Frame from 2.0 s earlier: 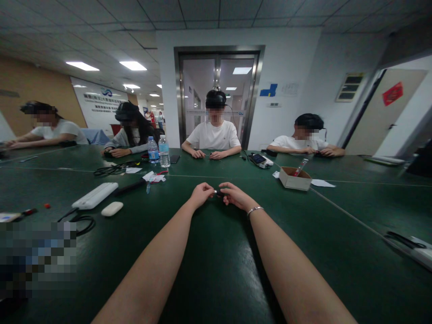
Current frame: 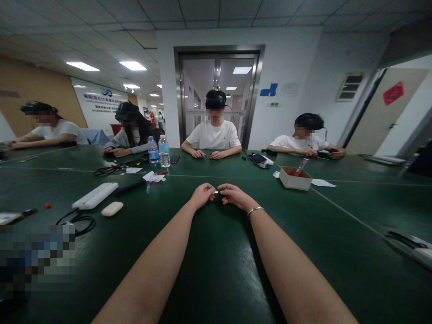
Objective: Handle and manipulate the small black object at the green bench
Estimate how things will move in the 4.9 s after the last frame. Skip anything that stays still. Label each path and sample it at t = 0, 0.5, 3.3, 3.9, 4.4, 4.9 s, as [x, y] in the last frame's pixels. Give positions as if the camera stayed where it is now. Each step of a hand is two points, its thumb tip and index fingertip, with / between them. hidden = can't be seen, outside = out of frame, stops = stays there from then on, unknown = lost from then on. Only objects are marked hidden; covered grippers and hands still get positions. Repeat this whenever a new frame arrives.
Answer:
small black USB adapter: [217, 193] [219, 194] [206, 191] [209, 190] [210, 188] [214, 186]
left hand: [215, 189]/[214, 191] [218, 191]/[216, 193] [212, 198]/[208, 195] [217, 192]/[212, 190] [217, 191]/[214, 189] [213, 186]/[212, 185]

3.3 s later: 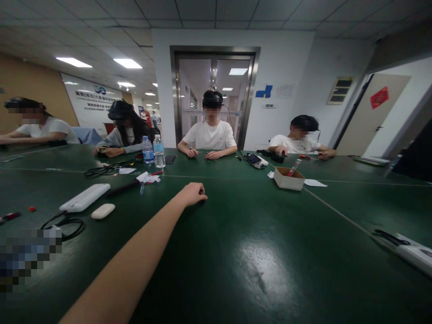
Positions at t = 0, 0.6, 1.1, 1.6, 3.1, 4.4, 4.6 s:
small black USB adapter: [201, 192] [204, 190] [205, 189] [209, 186] [208, 190] stops
left hand: [207, 199]/[203, 196] [212, 193]/[207, 191] [212, 191]/[209, 190] [208, 187]/[207, 185] [205, 184]/[203, 189] [207, 189]/[203, 189] [208, 189]/[206, 187]

